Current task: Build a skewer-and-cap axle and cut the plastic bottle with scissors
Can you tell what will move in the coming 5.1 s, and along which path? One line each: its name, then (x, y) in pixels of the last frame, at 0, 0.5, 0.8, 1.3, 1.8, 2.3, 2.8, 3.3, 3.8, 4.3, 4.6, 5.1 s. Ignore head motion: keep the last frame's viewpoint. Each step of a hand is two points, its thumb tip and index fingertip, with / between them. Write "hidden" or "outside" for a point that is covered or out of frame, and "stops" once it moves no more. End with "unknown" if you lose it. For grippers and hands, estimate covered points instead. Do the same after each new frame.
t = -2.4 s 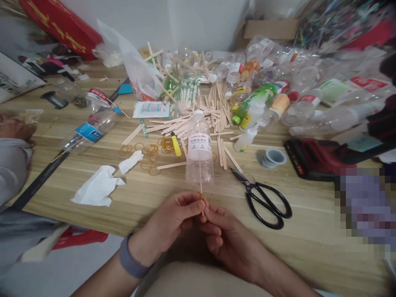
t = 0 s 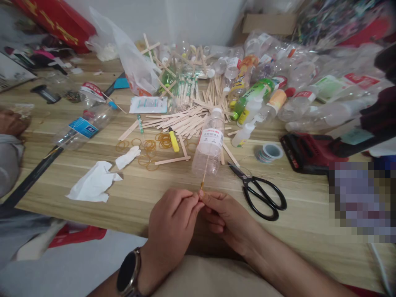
clear red-and-white-labelled bottle with skewer axle: (210, 145) (216, 147) (217, 147) (216, 150) (226, 138) (210, 146) (203, 149) (203, 141) (206, 141) (203, 142) (205, 143) (198, 141)
yellow rubber band: (202, 188) (204, 192) (205, 191) (202, 193) (208, 194) (205, 196) (201, 199) (201, 194) (203, 195) (202, 193) (200, 197) (196, 201)
left hand: (198, 201)/(203, 204) (193, 197)/(195, 205) (196, 190)/(189, 195) (188, 195)/(195, 201) (198, 192)/(203, 187) (202, 200)/(213, 201) (192, 197)/(197, 206) (188, 190)/(183, 196) (189, 194)/(199, 196) (188, 195)/(196, 194) (182, 188)/(181, 205) (190, 209)/(175, 216)
right hand: (197, 191)/(205, 206) (201, 193)/(208, 206) (204, 194)/(207, 209) (200, 197)/(200, 213) (204, 196)/(212, 219) (198, 205)/(204, 219) (199, 205)/(206, 224) (201, 200)/(204, 219) (205, 198)/(207, 217) (201, 198)/(202, 214) (199, 199)/(202, 217) (195, 207)/(201, 228)

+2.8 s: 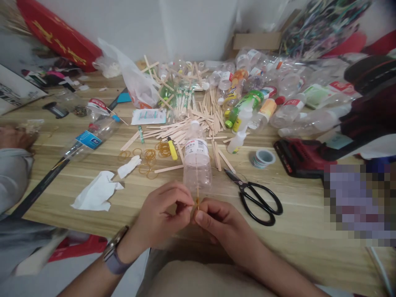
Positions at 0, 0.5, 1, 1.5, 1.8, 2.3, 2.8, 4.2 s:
clear red-and-white-labelled bottle with skewer axle: (197, 157) (197, 150) (200, 149) (198, 150) (199, 152) (193, 150) (197, 150) (206, 156)
yellow rubber band: (196, 204) (197, 199) (199, 201) (198, 198) (196, 202) (192, 207) (200, 193) hidden
left hand: (188, 203)/(193, 211) (185, 196)/(180, 202) (186, 200)/(195, 201) (185, 201)/(193, 201) (180, 195)/(179, 212) (188, 215)/(173, 222) (205, 196)/(203, 204) (202, 202)/(195, 218)
right hand: (193, 210)/(202, 228) (196, 205)/(200, 224) (199, 203)/(203, 222) (196, 203)/(198, 219) (195, 204)/(199, 223) (191, 212)/(197, 233) (201, 201)/(199, 216) (196, 198)/(198, 212)

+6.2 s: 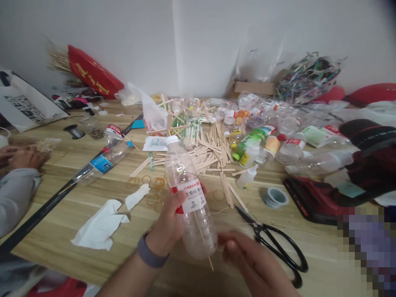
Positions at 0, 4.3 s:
left hand: (185, 190)/(195, 183) (190, 200)/(196, 189)
right hand: (224, 240)/(215, 243) (217, 248)/(219, 256)

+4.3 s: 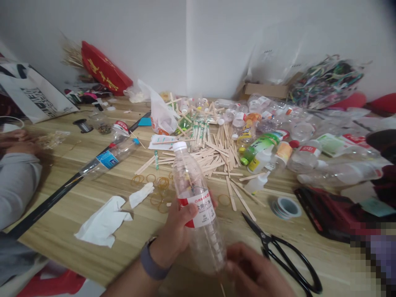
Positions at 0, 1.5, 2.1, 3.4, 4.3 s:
clear red-and-white-labelled bottle with skewer axle: (197, 210) (180, 215) (197, 224) (177, 213) (195, 224)
yellow rubber band: hidden (175, 289) hidden (174, 290) outside
thin thread: hidden (286, 208) (229, 220) hidden (229, 223)
left hand: (198, 204)/(204, 193) (193, 206)/(185, 183) (211, 218)/(204, 194) (188, 204)/(182, 183) (212, 220)/(203, 193)
right hand: (223, 257)/(223, 264) (309, 209)/(304, 220) (244, 220)/(229, 224) unknown

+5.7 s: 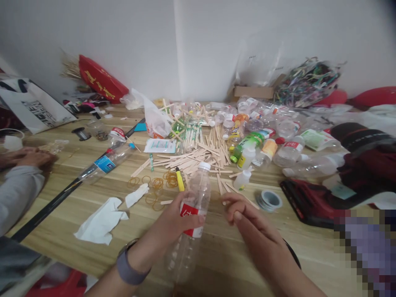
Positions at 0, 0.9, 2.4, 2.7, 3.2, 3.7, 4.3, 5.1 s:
clear red-and-white-labelled bottle with skewer axle: (191, 221) (159, 210) (174, 212) (182, 213) (167, 204) (152, 189) stops
thin thread: hidden (280, 213) (255, 236) (257, 231) (259, 225) (261, 219) hidden hidden
left hand: (206, 217)/(197, 197) (172, 200)/(167, 184) (188, 210)/(179, 189) (196, 211)/(185, 189) (180, 197)/(173, 184) (163, 187)/(156, 174) (238, 249)/(242, 229) (216, 232)/(225, 218)
right hand: (234, 210)/(229, 223) (306, 201)/(318, 217) (259, 219)/(275, 249) (249, 224)/(265, 251) (252, 223)/(272, 249) (275, 228)/(293, 248) (236, 243)/(235, 252) (231, 251)/(231, 265)

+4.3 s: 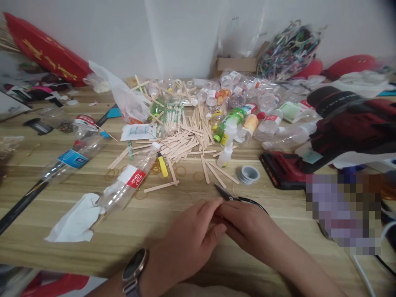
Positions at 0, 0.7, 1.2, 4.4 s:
left hand: (218, 222)/(223, 203) (197, 210)/(207, 196) (211, 214)/(215, 221) (155, 172)/(149, 157)
right hand: (217, 217)/(217, 224) (213, 224)/(213, 236) (214, 230)/(218, 242) (242, 214)/(229, 199)

